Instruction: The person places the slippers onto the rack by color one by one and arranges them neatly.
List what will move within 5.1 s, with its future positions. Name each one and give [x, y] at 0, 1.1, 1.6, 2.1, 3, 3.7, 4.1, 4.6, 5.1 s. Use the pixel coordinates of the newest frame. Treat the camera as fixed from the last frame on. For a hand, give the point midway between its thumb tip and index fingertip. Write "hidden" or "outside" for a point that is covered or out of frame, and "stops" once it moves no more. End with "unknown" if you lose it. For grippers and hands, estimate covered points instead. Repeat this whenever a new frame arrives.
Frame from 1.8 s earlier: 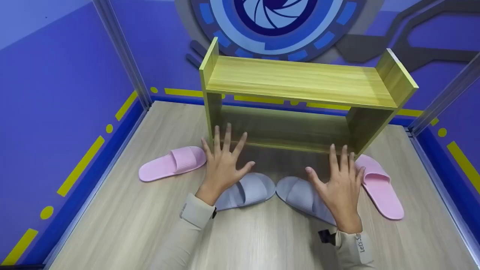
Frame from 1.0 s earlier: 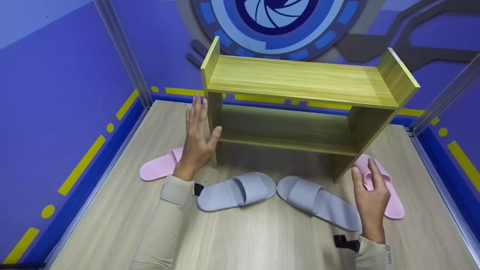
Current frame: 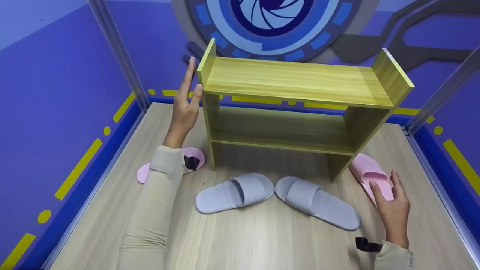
pink slipper: [376, 184] [376, 184] [376, 184] [376, 184] [377, 185] [382, 189] [387, 195] [387, 201] [383, 200]
right hand: [385, 179] [389, 187] [388, 193] [390, 202] [392, 202] [404, 206] [414, 209] stops

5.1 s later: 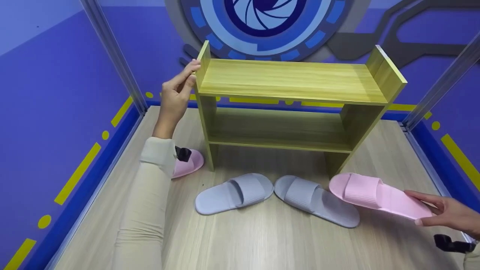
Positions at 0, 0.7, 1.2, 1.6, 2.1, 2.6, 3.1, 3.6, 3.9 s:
pink slipper: [379, 196] [368, 188] [357, 176] [350, 164] [345, 146] [346, 129] [346, 113] [343, 101] [343, 90]
right hand: [410, 206] [399, 196] [390, 184] [386, 175] [385, 160] [389, 150] [389, 139] [382, 133] [376, 124]

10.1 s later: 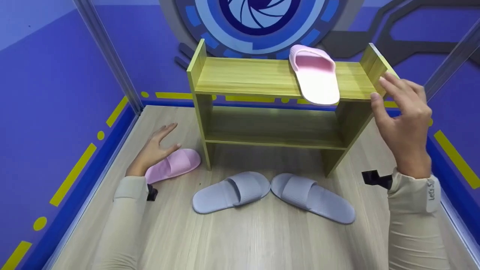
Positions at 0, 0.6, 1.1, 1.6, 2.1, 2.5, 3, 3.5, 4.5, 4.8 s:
pink slipper: [168, 167] [168, 167] [168, 167] [168, 167] [170, 163] [168, 165] [169, 165] [172, 164] [181, 166] [189, 163]
left hand: [183, 138] [168, 157] [158, 170] [157, 174] [153, 177] [152, 179] [149, 177] [149, 178] [156, 180] [162, 178]
right hand: [379, 89] [401, 85] [397, 85] stops

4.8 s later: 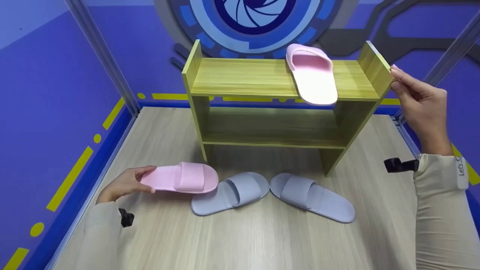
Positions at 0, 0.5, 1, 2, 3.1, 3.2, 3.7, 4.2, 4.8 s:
pink slipper: [179, 178] [192, 174] [205, 167] [226, 160] [238, 129] [239, 125] [238, 107] [239, 101] [236, 93]
left hand: [160, 181] [172, 174] [183, 168] [198, 160] [204, 139] [204, 137] [205, 125] [208, 118] [208, 112]

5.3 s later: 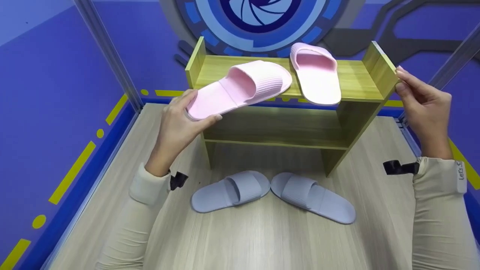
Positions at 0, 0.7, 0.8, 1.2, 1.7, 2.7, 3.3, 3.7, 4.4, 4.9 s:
pink slipper: [238, 89] [239, 91] [239, 91] [241, 90] [242, 87] [244, 86] [249, 81] [253, 75] [258, 73] [260, 74]
left hand: [213, 107] [210, 108] [211, 107] [217, 109] [220, 105] [223, 106] [236, 104] [245, 100] stops

